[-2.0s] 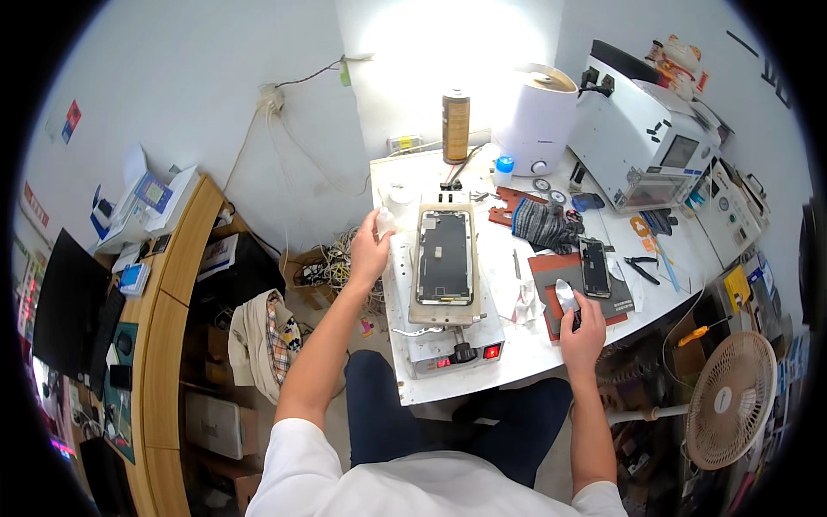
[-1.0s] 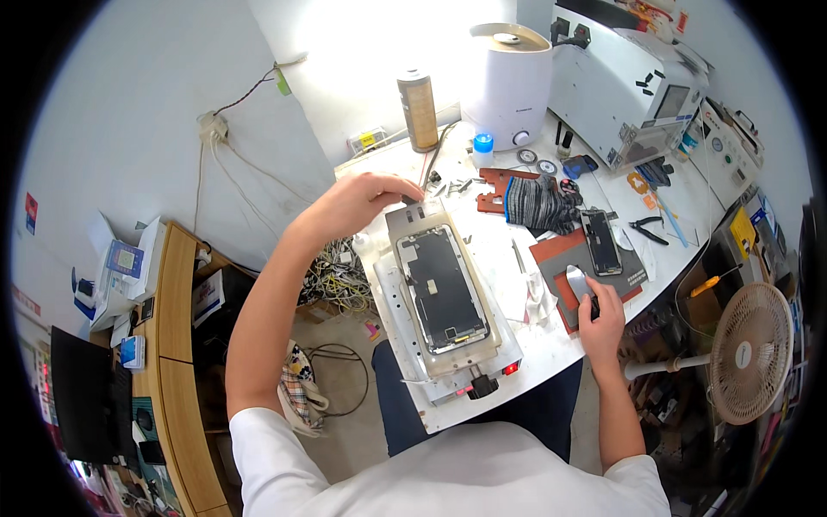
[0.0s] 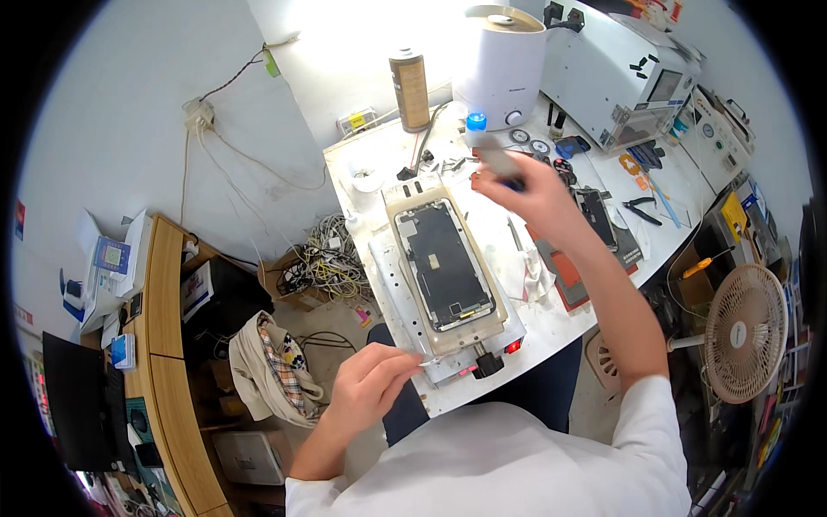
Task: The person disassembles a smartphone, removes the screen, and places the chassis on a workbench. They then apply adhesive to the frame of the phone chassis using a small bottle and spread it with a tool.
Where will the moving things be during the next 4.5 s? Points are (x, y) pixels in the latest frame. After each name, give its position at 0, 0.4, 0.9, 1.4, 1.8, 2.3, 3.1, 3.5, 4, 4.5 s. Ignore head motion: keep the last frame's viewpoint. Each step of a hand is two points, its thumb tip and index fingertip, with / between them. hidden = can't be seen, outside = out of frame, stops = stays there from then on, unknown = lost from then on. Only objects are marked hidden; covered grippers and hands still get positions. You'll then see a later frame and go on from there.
blue-handled metal pry blade: (498, 160) (396, 164) (395, 158) (505, 215) (555, 269) (398, 144) (592, 345) (588, 331) (529, 274) (542, 229)
beige swivel plate of screen separator: (442, 265) (444, 265) (438, 264) (438, 264) (438, 264) (438, 264) (433, 276) (426, 278) stops
silver metal locking lever: (435, 363) (436, 366) (433, 362) (429, 346) (429, 346) (446, 379) (447, 380) (447, 380) (448, 367) (429, 357)
left hand: (416, 371)/(415, 359) (420, 373)/(419, 362) (418, 366)/(413, 356) (357, 283)/(358, 277) (340, 200)/(343, 185) (432, 398)/(428, 385) (333, 232)/(345, 222) (336, 346)/(313, 320) (441, 386)/(430, 374) (392, 332)/(371, 288)
right hand: (489, 190)/(487, 173) (380, 185)/(392, 184) (386, 167)/(390, 170) (500, 242)/(484, 197) (548, 276)/(524, 234) (395, 151)/(406, 152) (563, 344)/(582, 334) (548, 350)/(578, 306) (526, 297)/(517, 239) (534, 250)/(532, 203)

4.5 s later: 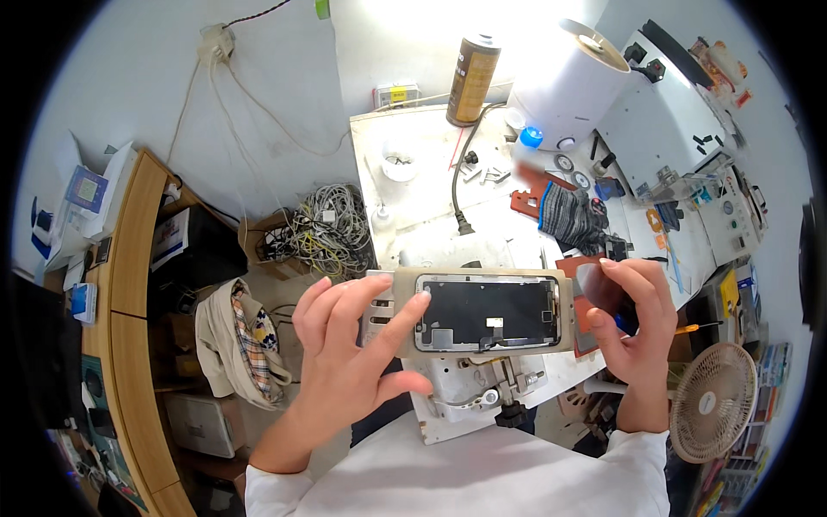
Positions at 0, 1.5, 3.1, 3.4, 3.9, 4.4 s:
small clear squeeze bottle: (382, 220) (358, 284) (364, 302) (368, 307) (366, 310) (373, 285)
blue-handled metal pry blade: (607, 295) (634, 293) (640, 302) (639, 301) (641, 297) (646, 295)
left hand: (429, 374)/(406, 314) (338, 304)/(360, 259) (328, 306)/(367, 280) (332, 306)/(370, 288) (337, 308)/(372, 285) (346, 282)/(380, 259)
right hand: (590, 311)/(608, 266) (625, 293)/(634, 273) (633, 297)/(641, 278) (631, 297)/(639, 279) (633, 295)/(640, 277) (638, 295)/(645, 275)

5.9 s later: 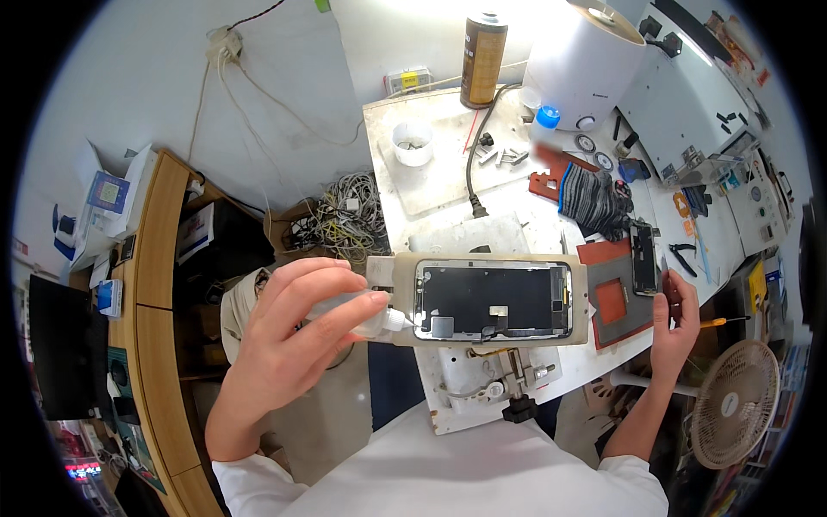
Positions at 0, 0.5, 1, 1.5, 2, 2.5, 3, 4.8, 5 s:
small clear squeeze bottle: (362, 317) (371, 324) (380, 323) (395, 325) (416, 323) (424, 324) (391, 259) (414, 257) (407, 258)
blue-handled metal pry blade: (671, 297) (675, 299) (676, 304) (678, 307) (679, 309) stops
left hand: (357, 336)/(381, 298) (353, 344)/(384, 306) (356, 345)/(391, 305) (361, 343)/(403, 309) (380, 341)/(420, 303) (387, 338)/(426, 304) (364, 279)/(393, 232) (368, 281)/(409, 234) (365, 281)/(405, 234)
right hand: (660, 294)/(669, 274) (664, 299)/(673, 278) (666, 302)/(674, 282) (668, 306)/(676, 286) (670, 308)/(679, 288) unknown

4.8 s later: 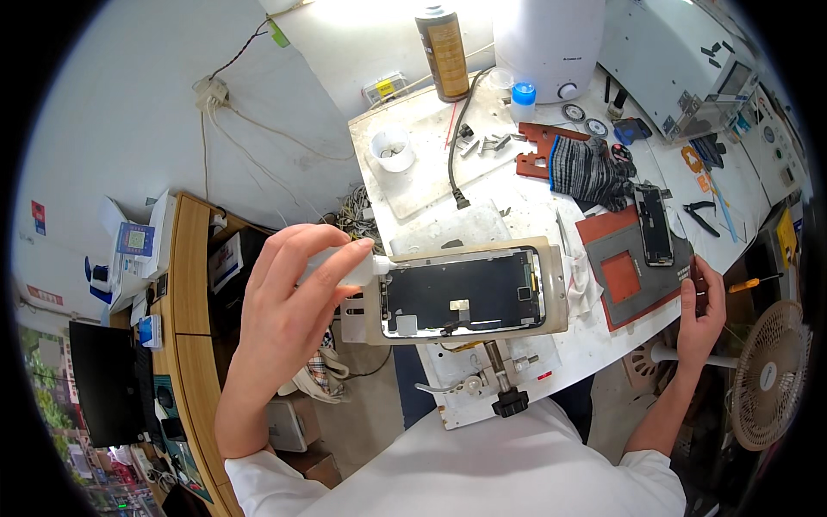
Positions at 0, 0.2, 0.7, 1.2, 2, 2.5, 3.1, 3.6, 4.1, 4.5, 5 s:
small clear squeeze bottle: (351, 266) (346, 268) (332, 273) (330, 283) (322, 279) (343, 193) (401, 183) stops
blue-handled metal pry blade: (699, 283) (699, 283) (699, 283) (699, 282) (700, 282) (709, 264) (441, 298) (429, 291) (431, 292) (439, 293) (438, 293)
left hand: (346, 290)/(364, 243) (343, 289)/(361, 244) (330, 294)/(344, 248) (327, 302)/(344, 259) (325, 299)/(329, 252) (358, 207)/(346, 173) (391, 205)/(369, 174) (422, 325)/(410, 308) (433, 328)/(422, 307) (429, 327)/(419, 304) (427, 326)/(416, 304)

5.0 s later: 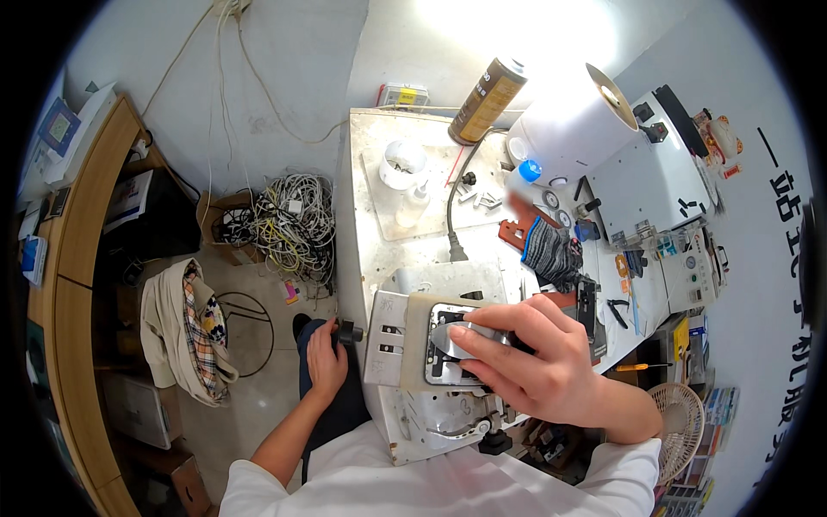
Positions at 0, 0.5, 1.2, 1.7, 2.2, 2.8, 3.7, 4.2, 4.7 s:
left hand: (336, 347)/(332, 322) (336, 347)/(332, 321) (336, 347)/(332, 322) (336, 345)/(331, 321) (336, 345)/(331, 320) (334, 349)/(331, 324) (334, 344)/(331, 323) (332, 344)/(327, 323) (308, 342)/(297, 320)

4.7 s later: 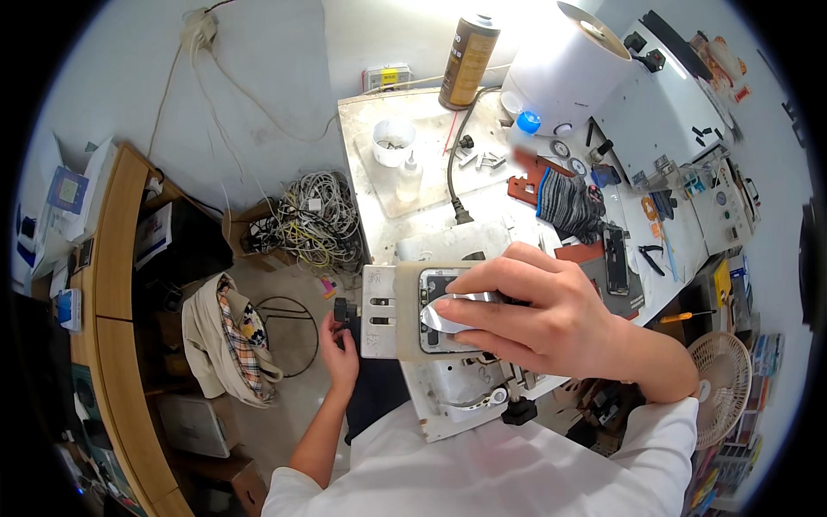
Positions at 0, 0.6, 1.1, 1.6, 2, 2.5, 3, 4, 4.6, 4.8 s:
blue-handled metal pry blade: (457, 310) (454, 305) (456, 301) (629, 284) (666, 316) (662, 322) (660, 326) (640, 329) (580, 313) (588, 318)
left hand: (344, 332)/(331, 312) (379, 335)/(385, 311) (381, 308)/(408, 293) (379, 311)/(401, 306) (380, 319)/(392, 305) (379, 317)/(395, 306) (375, 315)/(393, 305) (381, 318)/(402, 307) (381, 321)/(398, 311) (388, 324)/(401, 312)
right hand: (475, 330)/(452, 310) (462, 329)/(444, 304) (465, 321)/(454, 304) (621, 294)/(625, 272) (661, 317)/(661, 302) (659, 326)/(660, 314) (658, 332)/(660, 318) (636, 331)/(636, 319) (574, 322)/(585, 300) (594, 274)/(609, 248)

